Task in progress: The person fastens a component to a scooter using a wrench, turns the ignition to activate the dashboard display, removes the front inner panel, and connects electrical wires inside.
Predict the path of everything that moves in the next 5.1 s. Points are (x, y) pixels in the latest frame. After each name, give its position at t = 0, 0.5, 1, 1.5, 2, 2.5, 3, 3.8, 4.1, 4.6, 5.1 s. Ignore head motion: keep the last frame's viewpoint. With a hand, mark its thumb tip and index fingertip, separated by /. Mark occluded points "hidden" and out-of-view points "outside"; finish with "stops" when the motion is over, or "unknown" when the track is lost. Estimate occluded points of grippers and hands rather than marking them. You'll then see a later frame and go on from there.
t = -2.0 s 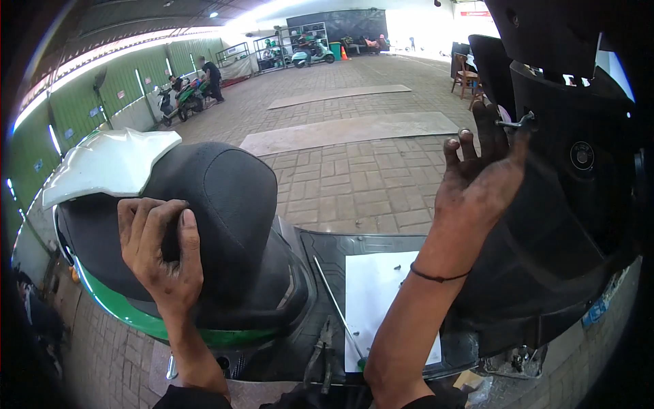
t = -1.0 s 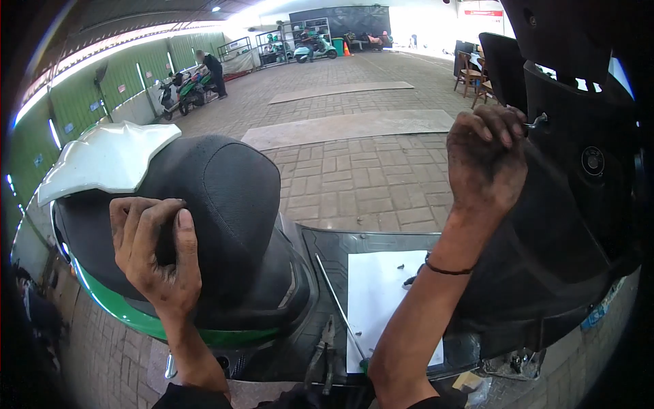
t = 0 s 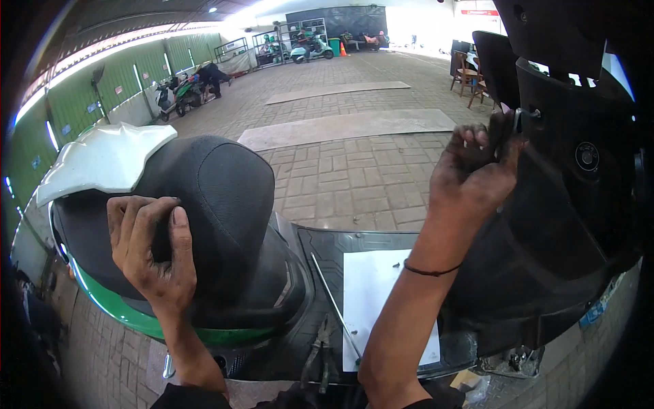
L-shaped metal hex wrench: (520, 118) (521, 124) (520, 117) (533, 113) (526, 118) (528, 118) (525, 120) stops
dark-handled pliers: (320, 350) (320, 350) (320, 350) (320, 350) (320, 350) (320, 350) (320, 350) (312, 345) (320, 346) (423, 286) (545, 124)
left hand: (173, 212)/(173, 203) (173, 212)/(173, 202) (172, 213)/(171, 204) (171, 218)/(170, 210) (172, 217)/(171, 209) (171, 216)/(172, 209) (165, 218)/(167, 208) (168, 225)/(170, 217) (163, 230)/(162, 226) stops
right hand: (520, 139)/(509, 117) (524, 129)/(508, 111) (515, 136)/(504, 118) (526, 134)/(511, 108) (526, 128)/(503, 117) (535, 132)/(509, 101) (525, 137)/(495, 119) (308, 377)/(321, 340) (329, 366)/(344, 344) (444, 307)/(478, 289) (565, 55)/(539, 12)

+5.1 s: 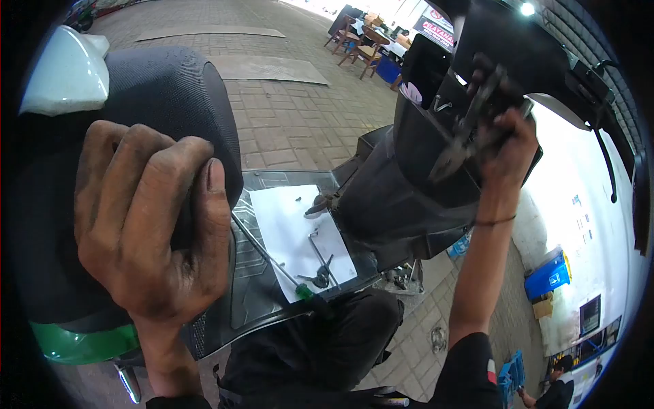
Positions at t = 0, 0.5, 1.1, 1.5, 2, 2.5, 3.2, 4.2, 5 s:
dark-handled pliers: (473, 123) (465, 54) (454, 64) (453, 66) (457, 75) (481, 81) (245, 231) stops
left hand: (197, 168)/(199, 153) (201, 165)/(203, 149) (201, 160)/(207, 148) (195, 158)/(198, 144) (162, 154)/(171, 141) (171, 160)/(180, 145) (206, 142)/(186, 141) (419, 405)/(371, 348) outside
right hand: (500, 106)/(500, 85) (480, 38)/(481, 31) (468, 43)/(463, 28) (465, 45)/(457, 13) (469, 56)/(462, 17) (506, 82)/(503, 60) (269, 196)/(273, 188) outside/(284, 397) (500, 396)/(493, 389)

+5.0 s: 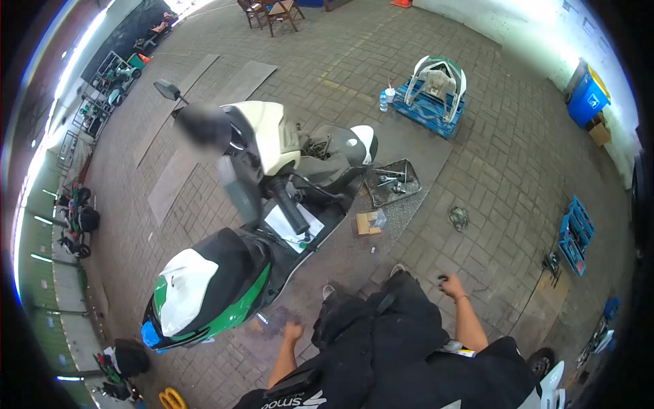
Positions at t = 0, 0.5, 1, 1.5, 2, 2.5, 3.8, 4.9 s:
bunch of black-headed keys: (303, 237) (303, 237) (303, 237) (303, 237) (303, 237) (303, 237) (278, 182) hidden
left hand: (304, 323)/(301, 321) (327, 273)/(323, 271) (289, 208)/(289, 207) (295, 177)/(295, 178) (307, 206)/(306, 198) (306, 248)/(302, 243) (282, 189)/(279, 180) (291, 175)/(297, 178)
right hand: (439, 283)/(436, 276) (465, 263)/(461, 258) (456, 270)/(452, 265) (395, 253)/(393, 248) (397, 253)/(396, 249) (366, 251)/(366, 247) (375, 262)/(376, 259) (380, 259)/(380, 256)

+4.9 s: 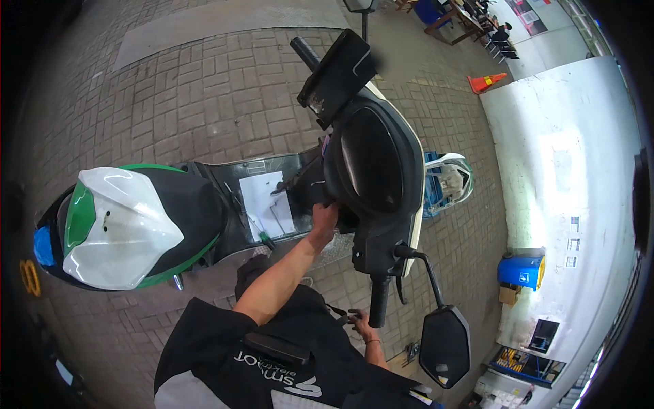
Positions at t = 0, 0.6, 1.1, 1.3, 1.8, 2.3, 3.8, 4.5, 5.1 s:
left hand: (338, 200)/(338, 204) (337, 200)/(340, 204) (342, 195)/(346, 199) (339, 196)/(346, 200) (339, 201)/(337, 202) (335, 199)/(336, 199) (278, 285)/(272, 283) (371, 260)/(364, 260) (427, 236)/(417, 237)
right hand: (350, 316)/(348, 310) (415, 293)/(428, 287) (360, 292)/(404, 274) (361, 292)/(403, 274) (363, 290)/(407, 275) (364, 290)/(396, 280) (454, 309)/(455, 305) (478, 266)/(478, 261) (479, 214)/(476, 210)

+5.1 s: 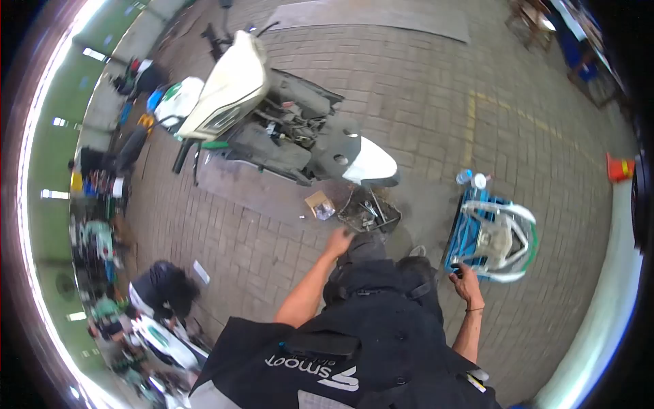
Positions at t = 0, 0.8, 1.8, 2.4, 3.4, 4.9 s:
black plastic scooter inner panel: (268, 148) (268, 148) (268, 148) (268, 148) (255, 131) (276, 139)
wire bundle with connector: (296, 136) (296, 136) (291, 140) (277, 132) (282, 145) hidden
left hand: (352, 237)/(346, 232) (267, 223)/(258, 218) (243, 130)/(235, 124) (238, 128)/(221, 123) (238, 133)/(230, 128) (243, 108)/(257, 109)
right hand: (451, 275)/(454, 266) (366, 229)/(367, 220) (295, 141)/(295, 132) (279, 135)/(279, 132) (274, 171)/(271, 155) (250, 163)/(263, 139)

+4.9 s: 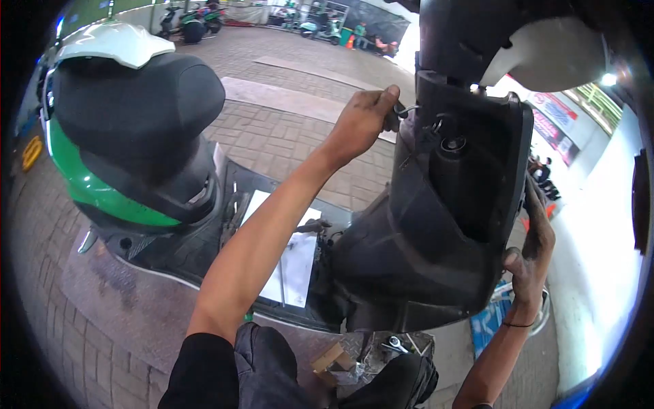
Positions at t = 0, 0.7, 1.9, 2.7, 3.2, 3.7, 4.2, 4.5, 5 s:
bunch of black-headed keys: hidden hidden (286, 242) hidden hidden (338, 101) (265, 239) (281, 249) (281, 249)
black plastic scooter inner panel: (445, 210) (442, 215) (448, 228) (472, 239) (472, 246) (461, 236) (454, 222) (497, 224) (480, 220)
left hand: (397, 88)/(398, 118) (449, 150)/(462, 127) (288, 232)/(279, 227) (460, 144)/(440, 142) (449, 142)/(420, 135) (373, 91)/(343, 114) (263, 239)/(243, 224) (476, 203)/(477, 153) (513, 213)/(519, 171)
right hand: (493, 260)/(522, 181) (479, 206)/(508, 153) (472, 215)/(503, 150) (482, 223)/(518, 151) (484, 226)/(522, 155) (483, 215)/(522, 139) (456, 190)/(509, 118) (491, 187)/(555, 149) (535, 239)/(546, 216)

